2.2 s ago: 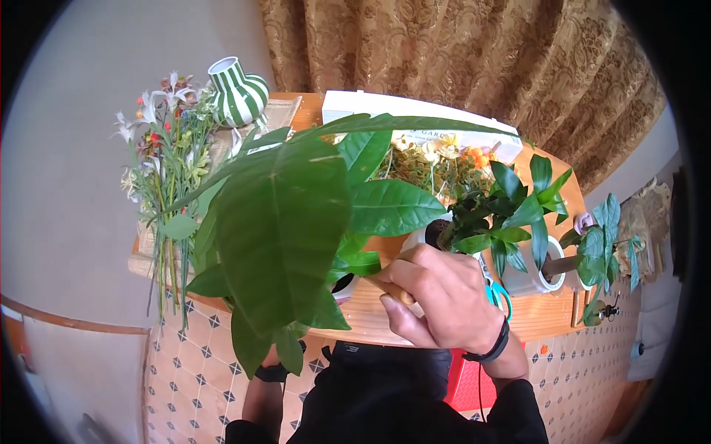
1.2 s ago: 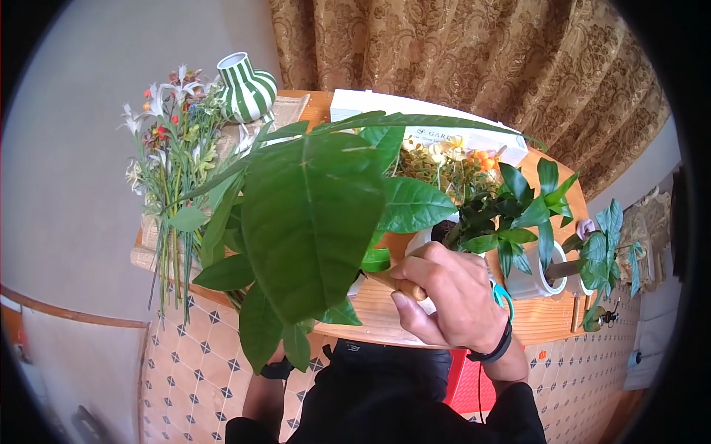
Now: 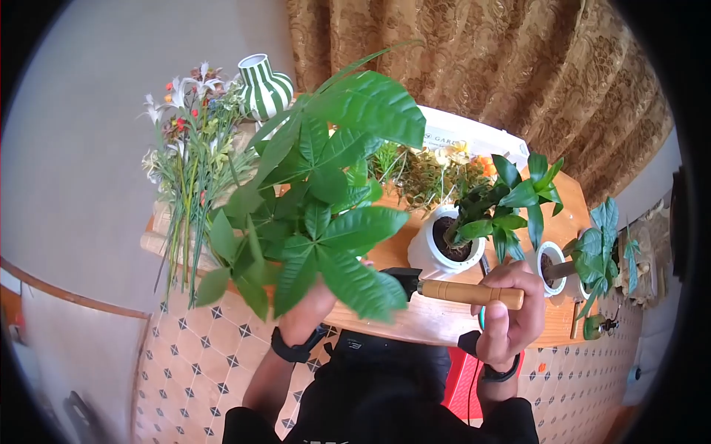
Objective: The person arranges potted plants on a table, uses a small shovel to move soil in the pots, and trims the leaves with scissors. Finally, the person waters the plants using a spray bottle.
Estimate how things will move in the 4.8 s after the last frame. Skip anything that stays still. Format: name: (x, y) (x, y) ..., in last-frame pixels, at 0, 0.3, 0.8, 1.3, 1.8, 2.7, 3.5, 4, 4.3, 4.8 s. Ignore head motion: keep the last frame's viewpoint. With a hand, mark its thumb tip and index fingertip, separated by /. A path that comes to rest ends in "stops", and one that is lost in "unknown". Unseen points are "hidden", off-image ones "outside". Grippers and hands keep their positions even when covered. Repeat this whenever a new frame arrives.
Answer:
small shovel with wooden handle: (444, 290) (432, 295) (396, 302) (398, 292) (390, 291) (444, 310) (441, 314) (407, 314) (420, 328) (411, 314)
tall money tree in white pot: (313, 216) (319, 214) (337, 216) (337, 217) (330, 221) (320, 223) (344, 220) (370, 212) (377, 206) (379, 207)
left hand: (354, 284)/(349, 249) (349, 274)/(348, 261) (347, 296)/(343, 275) (342, 290)/(338, 260) (349, 277)/(346, 266) (295, 277)/(290, 260) (354, 270)/(351, 256) (354, 262)/(321, 224) (355, 266)/(301, 222) (358, 265)/(297, 221)
right hand: (483, 304)/(494, 281) (450, 309)/(468, 288) (386, 308)/(410, 285) (383, 294)/(404, 269) (381, 294)/(400, 267) (451, 332)/(483, 305) (443, 335)/(470, 307) (403, 340)/(440, 310) (397, 342)/(432, 314) (386, 317)/(417, 295)

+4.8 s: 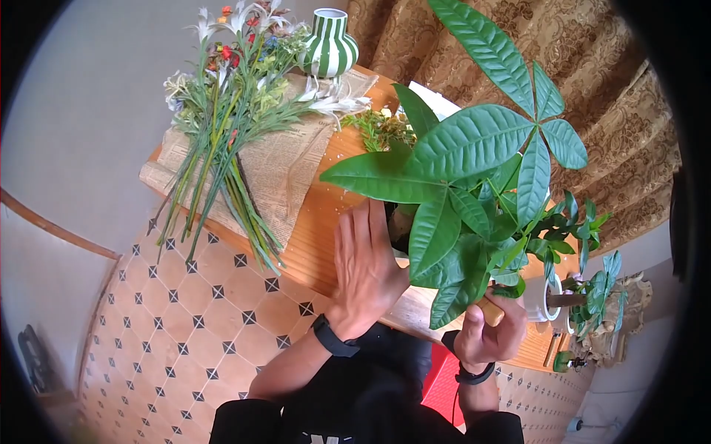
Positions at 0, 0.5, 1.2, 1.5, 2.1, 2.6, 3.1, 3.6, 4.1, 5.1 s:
small shovel with wooden handle: (487, 310) (496, 305) (523, 319) (533, 336) (558, 378) (562, 375) (571, 355) (566, 346) (563, 344) (558, 348)
tall money tree in white pot: (464, 202) (461, 202) (411, 192) (364, 181) (384, 147) (409, 151) (412, 158) (421, 150) (388, 153) (360, 148)
left hand: (417, 253)/(379, 191) (417, 253)/(381, 194) (411, 274)/(409, 244) (373, 263)/(367, 242) (420, 238)/(409, 213) (452, 214)/(440, 188) (454, 215)/(443, 185) (453, 222)/(441, 187) (416, 256)/(398, 216) (389, 242)/(376, 234)
right hand: (466, 310)/(490, 293) (475, 306)/(499, 289) (573, 335)/(561, 325) (571, 346)/(562, 341) (569, 398)/(562, 399) (569, 399)/(562, 399) (571, 378)/(564, 379) (568, 364)/(560, 367) (563, 359)/(554, 365) (563, 374)/(558, 377)

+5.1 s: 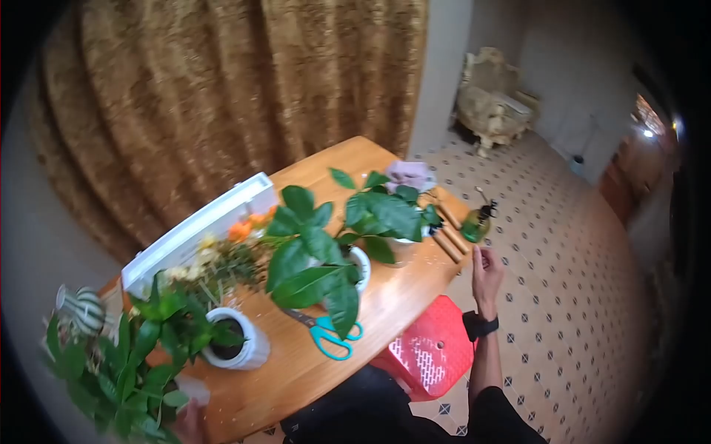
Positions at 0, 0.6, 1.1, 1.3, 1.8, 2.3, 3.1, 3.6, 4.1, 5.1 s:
tall money tree in white pot: (124, 383) (121, 366) (119, 371) (121, 372) (120, 373) (125, 374) (128, 375) (129, 377) (134, 383) (129, 379)
green glass spray bottle: (478, 223) (478, 223) (478, 223) (475, 224) (479, 232) (478, 210) (462, 142) (427, 170) (443, 176) (449, 251)
left hand: (193, 398)/(190, 396) (199, 400)/(175, 393) (200, 401)/(175, 393) (200, 402)/(177, 394) (198, 402)/(182, 395) (195, 402)/(185, 394) (199, 409)/(195, 398) (194, 414)/(189, 403) (195, 402)/(193, 403) (185, 403)/(192, 396)
right hand: (479, 250)/(479, 255) (487, 235)/(489, 237) (500, 202)/(494, 213) (496, 201)/(493, 218) (484, 196)/(495, 219) (427, 223)/(447, 223) (409, 171)/(428, 163) (411, 182)/(434, 177) (432, 179)/(452, 173) (427, 227)/(443, 239)

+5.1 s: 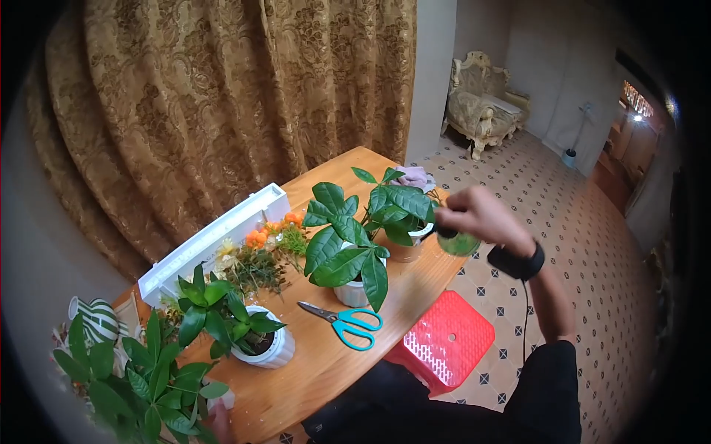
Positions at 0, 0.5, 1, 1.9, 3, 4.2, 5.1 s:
green glass spray bottle: (457, 236) (426, 230) (427, 231) (422, 213) (416, 240) (291, 276) (290, 275)
left hand: (212, 406)/(217, 401) (213, 406)/(214, 404) (215, 407)/(216, 407) (216, 409)/(219, 408) (216, 407)/(220, 408) (209, 408)/(203, 399) (218, 403)/(205, 396)
right hand: (438, 211)/(452, 223) (384, 268)/(405, 256) (383, 274)/(399, 264) (384, 263)/(400, 252) (395, 264)/(414, 257) (270, 341)/(290, 327) (277, 344)/(290, 327)

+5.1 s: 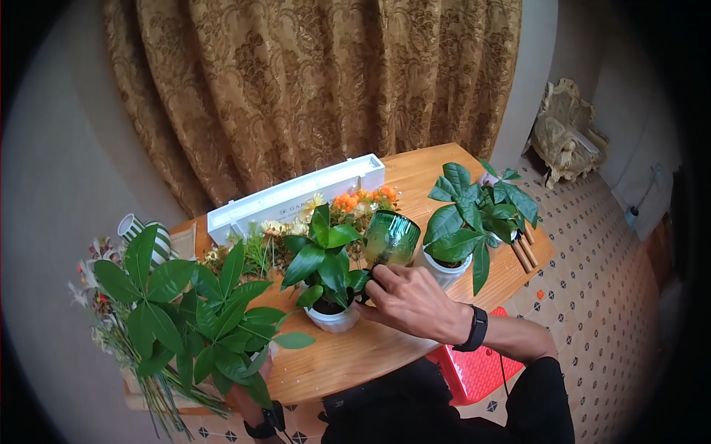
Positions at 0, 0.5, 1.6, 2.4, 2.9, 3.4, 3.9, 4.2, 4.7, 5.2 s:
tall money tree in white pot: (200, 324) (197, 323) (213, 314) (214, 305) (216, 307) (218, 310) (209, 309) (211, 311) (214, 312) (216, 317)
green glass spray bottle: (390, 243) (393, 248) (424, 245) (67, 228) (174, 204) (176, 211) (178, 219) (247, 120) (340, 391) (304, 346)
left hand: (258, 354)/(245, 344) (267, 352)/(243, 343) (256, 353)/(236, 342) (265, 355)/(240, 338) (268, 355)/(249, 340) (265, 353)/(250, 341) (266, 356)/(245, 339) (265, 352)/(241, 336) (258, 356)/(237, 344) (262, 363)/(226, 339)
right hand: (364, 307)/(383, 293) (363, 310)/(385, 299) (463, 274)/(510, 253) (73, 253)/(91, 209) (161, 229)/(182, 197) (176, 276)/(184, 246) (135, 241)/(172, 216) outside/(238, 29) (361, 437)/(393, 418) (275, 383)/(284, 369)

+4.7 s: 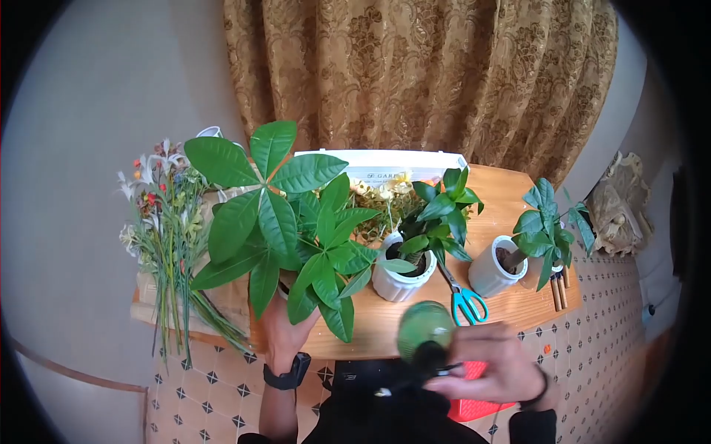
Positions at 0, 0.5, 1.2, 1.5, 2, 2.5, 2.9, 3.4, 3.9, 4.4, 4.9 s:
tall money tree in white pot: (294, 239) (298, 243) (289, 241) (267, 242) (261, 243) (294, 241) (321, 232) (316, 234) (290, 242) (249, 247) (238, 239)
green glass spray bottle: (427, 336) (399, 288) (368, 235) (368, 232) (363, 230) (362, 226) (362, 248) (362, 276) (362, 305) (507, 356) (570, 322)
left hand: (322, 296)/(305, 277) (326, 303)/(299, 268) (320, 298)/(304, 277) (310, 305)/(293, 286) (310, 306)/(299, 293) (319, 299)/(299, 276) (323, 302)/(284, 268) (316, 299)/(269, 262) (323, 301)/(307, 278) (315, 300)/(293, 283) (305, 308)/(297, 294)
right hand: (434, 387)/(465, 373) (340, 324)/(356, 312) (340, 306)/(349, 289) (344, 307)/(353, 288) (344, 304)/(348, 287) (344, 310)/(346, 290) (352, 306)/(346, 285) (352, 302)/(351, 283) (374, 340)/(392, 321) (529, 366)/(527, 370) (597, 317)/(583, 334)

